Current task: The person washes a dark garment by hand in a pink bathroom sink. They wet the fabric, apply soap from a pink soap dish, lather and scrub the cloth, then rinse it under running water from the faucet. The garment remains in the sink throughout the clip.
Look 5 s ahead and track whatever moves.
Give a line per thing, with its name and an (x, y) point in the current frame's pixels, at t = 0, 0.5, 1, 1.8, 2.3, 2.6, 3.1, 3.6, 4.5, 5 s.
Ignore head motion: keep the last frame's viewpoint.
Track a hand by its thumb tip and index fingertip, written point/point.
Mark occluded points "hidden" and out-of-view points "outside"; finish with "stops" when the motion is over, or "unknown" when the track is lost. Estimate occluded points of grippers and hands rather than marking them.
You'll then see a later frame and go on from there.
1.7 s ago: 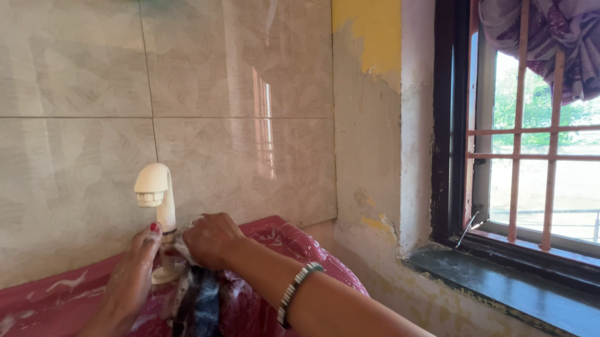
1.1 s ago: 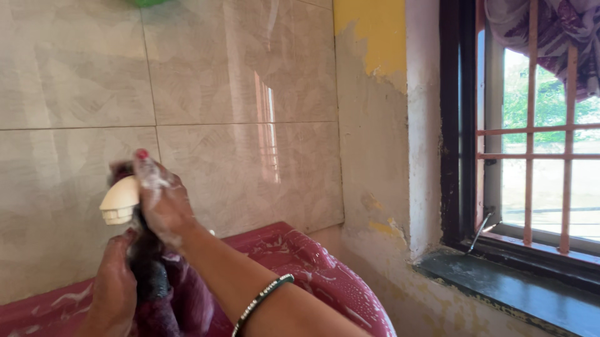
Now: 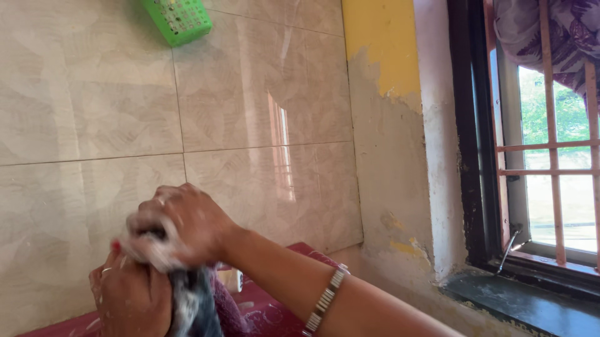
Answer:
dark maroon and grey wet garment: (192, 286) (174, 290) (193, 297) (225, 298) (248, 324) (262, 321) (273, 315) (212, 296) (204, 315) (214, 298)
left hand: (160, 261)/(154, 245) (106, 242)/(126, 243) (157, 247)/(151, 241) (179, 258)/(175, 244) (173, 255)/(166, 251) (176, 256)/(166, 252) (193, 267)/(160, 224) (179, 239)/(170, 220) (178, 248)/(168, 228) (183, 246)/(172, 237)
right hand: (126, 260)/(133, 230) (114, 227)/(124, 222) (163, 213)/(164, 212) (182, 220)/(206, 194) (165, 234)/(158, 215) (195, 245)/(155, 225) (211, 256)/(166, 244) (185, 243)/(201, 199) (177, 210)/(188, 184) (189, 193)/(174, 196)

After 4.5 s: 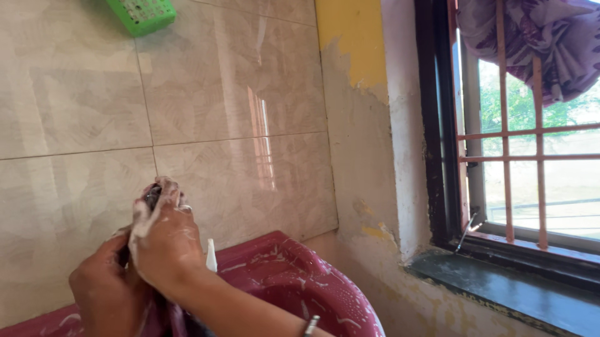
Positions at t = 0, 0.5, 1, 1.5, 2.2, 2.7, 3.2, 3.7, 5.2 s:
dark maroon and grey wet garment: (171, 304) (182, 288) (183, 285) (161, 312) (234, 299) (215, 309) (239, 320) (224, 299) (257, 290)
left hand: (145, 242)/(134, 222) (150, 239)/(138, 230) (152, 240)/(134, 231) (143, 250)/(132, 237) (159, 298)/(144, 265) (164, 302)/(155, 268) (164, 320)/(158, 284) (166, 314)/(160, 274) (168, 320)/(158, 279)
right hand: (139, 203)/(151, 178) (152, 186)/(138, 190) (134, 195)/(124, 207) (145, 224)/(160, 230) (220, 256)/(222, 228) (185, 284)/(185, 266) (182, 288)/(184, 252) (190, 316)/(193, 311) (202, 296)/(217, 284)

